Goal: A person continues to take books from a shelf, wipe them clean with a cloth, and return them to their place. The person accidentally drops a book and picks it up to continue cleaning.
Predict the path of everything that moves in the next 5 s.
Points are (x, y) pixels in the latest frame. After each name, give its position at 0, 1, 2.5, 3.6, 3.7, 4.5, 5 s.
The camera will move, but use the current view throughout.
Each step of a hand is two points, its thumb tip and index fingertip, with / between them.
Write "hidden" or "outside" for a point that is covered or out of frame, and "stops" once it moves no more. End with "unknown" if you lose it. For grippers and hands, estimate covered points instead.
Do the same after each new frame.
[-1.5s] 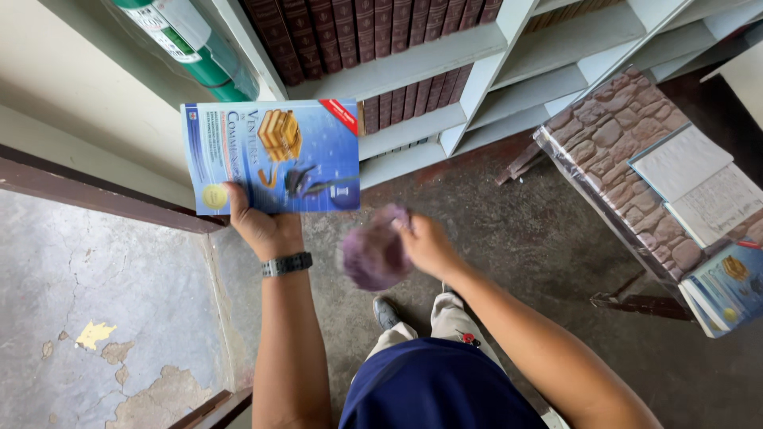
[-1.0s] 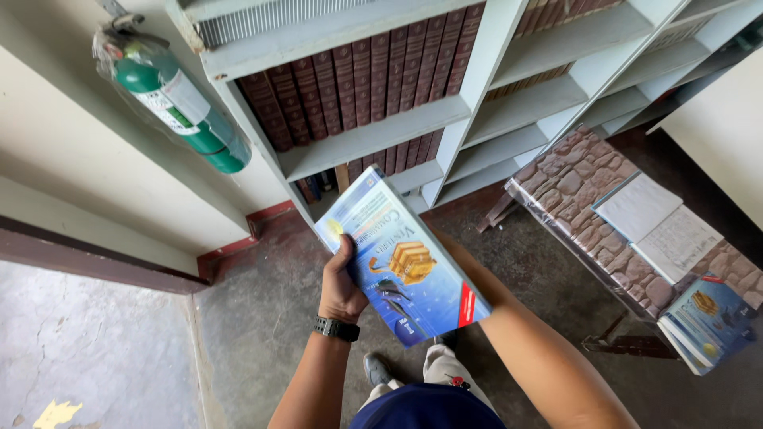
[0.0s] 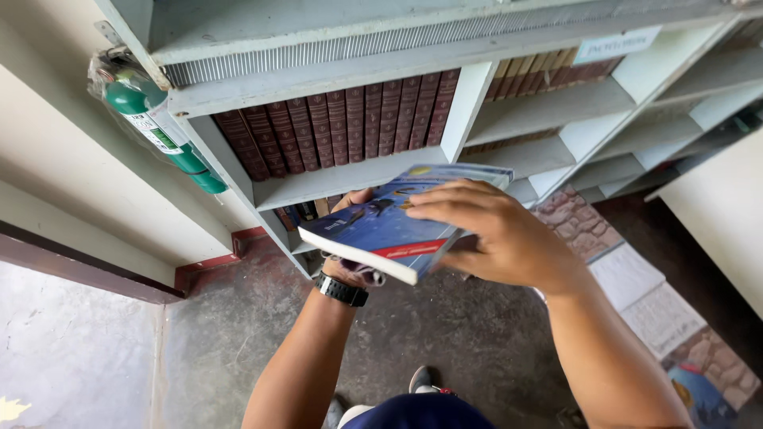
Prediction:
blue Ventures in Communication textbook: (399, 220) (393, 142) outside hidden hidden hidden hidden
purple cleaning cloth: (360, 272) hidden outside (458, 161) (472, 207) (602, 417) (634, 419)
left hand: (376, 181)/(396, 194) (371, 108)/(393, 126) outside (469, 132)/(470, 123) (479, 180)/(480, 176) (544, 372)/(537, 368) (553, 361)/(545, 360)
right hand: (423, 277)/(410, 227) (447, 134)/(424, 149) outside (460, 152)/(474, 125) (470, 201)/(485, 177) (646, 412)/(618, 426) (668, 426)/outside

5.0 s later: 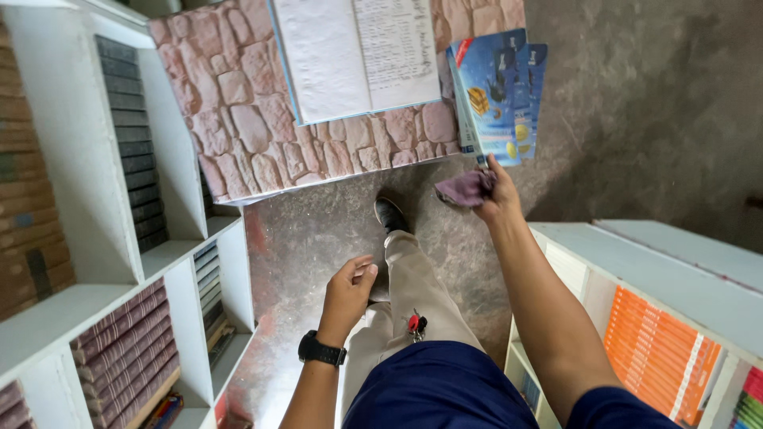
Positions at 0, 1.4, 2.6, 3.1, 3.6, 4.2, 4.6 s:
blue Ventures in Communication textbook: (486, 98) outside outside outside outside outside outside
purple cleaning cloth: (465, 188) outside outside outside outside outside outside
left hand: (375, 274)/(374, 265) outside outside outside outside outside outside
right hand: (487, 155)/(482, 173) outside outside outside outside outside outside

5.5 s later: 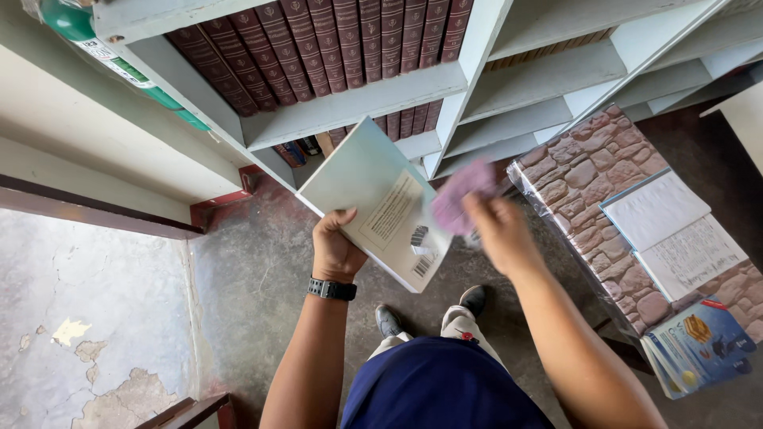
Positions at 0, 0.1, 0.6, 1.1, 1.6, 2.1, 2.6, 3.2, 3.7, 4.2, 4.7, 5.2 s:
blue Ventures in Communication textbook: (379, 203) (382, 206) (374, 198) (346, 203) (240, 271) (205, 365) (235, 349) (287, 298) (364, 263) (435, 203) (418, 197) (391, 198)
purple cleaning cloth: (463, 197) (510, 178) (466, 219) (425, 257) (436, 271) (235, 188) (233, 193) (217, 297) (355, 189) (439, 213) (420, 238) (447, 211)
small striped fabric scrap: (420, 240) (420, 245) (413, 237) (393, 239) (392, 253) (298, 227) (203, 201) (249, 250) stops
left hand: (355, 210)/(362, 189) (350, 213)/(359, 189) (335, 208)/(345, 180) (311, 221)/(321, 193) (211, 305)/(213, 269) (184, 407)/(173, 377) (213, 388)/(217, 356) (298, 329)/(277, 300) (369, 294)/(365, 258) (425, 223)/(435, 200) (362, 194)/(390, 189) (323, 195)/(365, 178)
right hand: (462, 210)/(464, 232) (516, 167)/(501, 191) (445, 261)/(478, 273) (410, 257)/(407, 254) (402, 263)/(399, 259) (200, 170)/(211, 133) (200, 184)/(162, 133) (238, 332)/(236, 324) (366, 213)/(359, 186) (422, 257)/(417, 228) (425, 289)/(414, 275) (455, 260)/(438, 239)

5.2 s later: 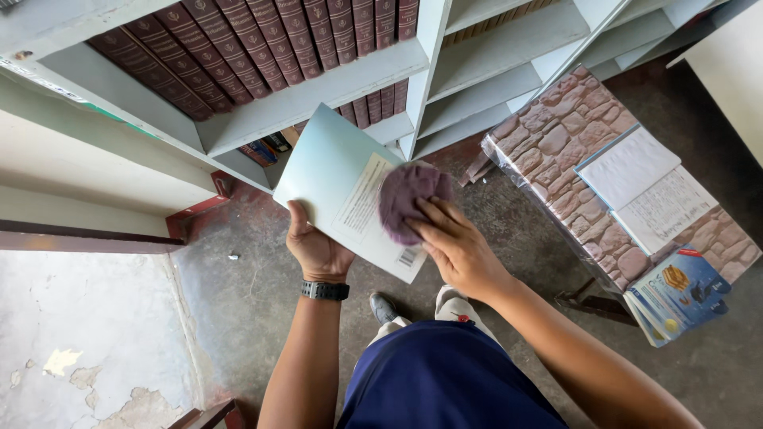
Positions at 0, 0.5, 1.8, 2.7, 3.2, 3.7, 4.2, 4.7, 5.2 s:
blue Ventures in Communication textbook: (354, 193) (398, 212) (312, 194) (361, 183) (330, 207) (338, 192) (331, 220) (300, 199) (272, 186)
purple cleaning cloth: (412, 200) (331, 198) (458, 196) (377, 203) (396, 196) (397, 152) (336, 180) (373, 170) (337, 166)
left hand: (283, 199)/(326, 176) (380, 246)/(382, 222) (315, 234)/(297, 199) (357, 231)/(356, 194) (321, 232)/(305, 201) (219, 219)/(170, 198) (333, 238)/(330, 227) (282, 223)/(278, 233) (247, 215)/(251, 216)
right hand: (426, 249)/(408, 229) (349, 243)/(326, 233) (469, 177)/(461, 185) (406, 216)/(399, 228) (398, 196)/(388, 186) (391, 182)/(387, 166) (338, 216)/(326, 187) (353, 184)/(352, 165) (329, 174)/(324, 155)

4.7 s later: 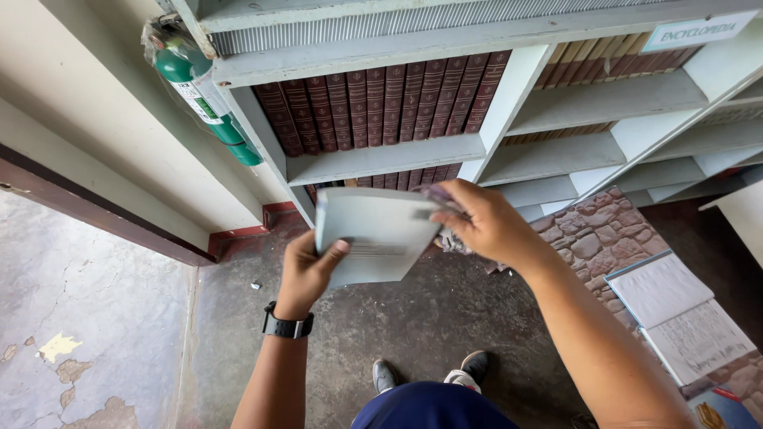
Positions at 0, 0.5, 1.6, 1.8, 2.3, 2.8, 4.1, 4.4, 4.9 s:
blue Ventures in Communication textbook: (376, 232) (355, 217) (351, 247) (350, 257) (338, 264) (338, 291) (437, 168) (477, 2) outside
purple cleaning cloth: (446, 220) (414, 212) (361, 235) (358, 218) (375, 242) (437, 239) (343, 132) outside outside
left hand: (350, 250)/(343, 258) (324, 237)/(325, 239) (352, 228)/(388, 234) (355, 228)/(400, 235) (349, 247)/(410, 253) (326, 261)/(400, 259) (356, 173)/(365, 130) (345, 2)/outside outside
right hand: (428, 227)/(429, 214) (408, 216)/(404, 203) (348, 289)/(332, 251) (341, 279)/(318, 252) (378, 277)/(358, 254) (432, 241)/(433, 223) (482, 177)/(480, 168) (538, 15)/outside outside

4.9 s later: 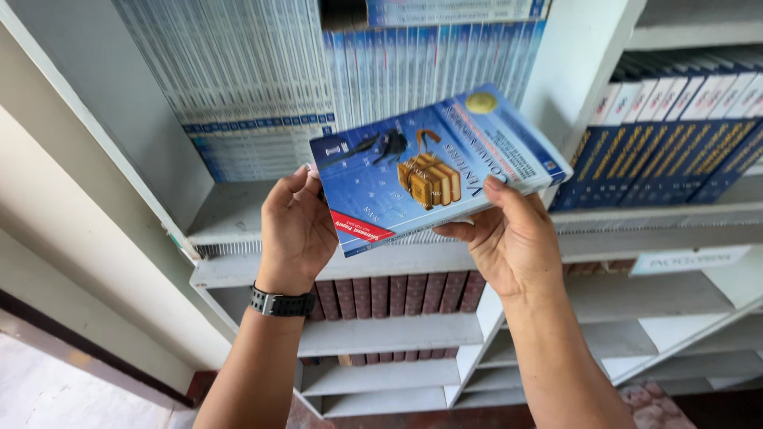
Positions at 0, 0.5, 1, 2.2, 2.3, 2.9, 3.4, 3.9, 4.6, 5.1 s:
blue Ventures in Communication textbook: (439, 169) outside outside outside hidden hidden hidden hidden hidden hidden
purple cleaning cloth: (311, 175) (358, 139) (362, 92) (439, 162) (481, 252) outside outside outside outside outside
left hand: (303, 177)/(331, 183) (362, 159)/(365, 107) (378, 61)/(376, 88) (438, 150)/(432, 128) (479, 230)/(479, 212) outside outside outside outside outside
right hand: (491, 185)/(489, 158) (512, 16)/(500, 16) outside (483, 147)/(486, 127) (509, 252)/(512, 243) outside outside outside outside outside

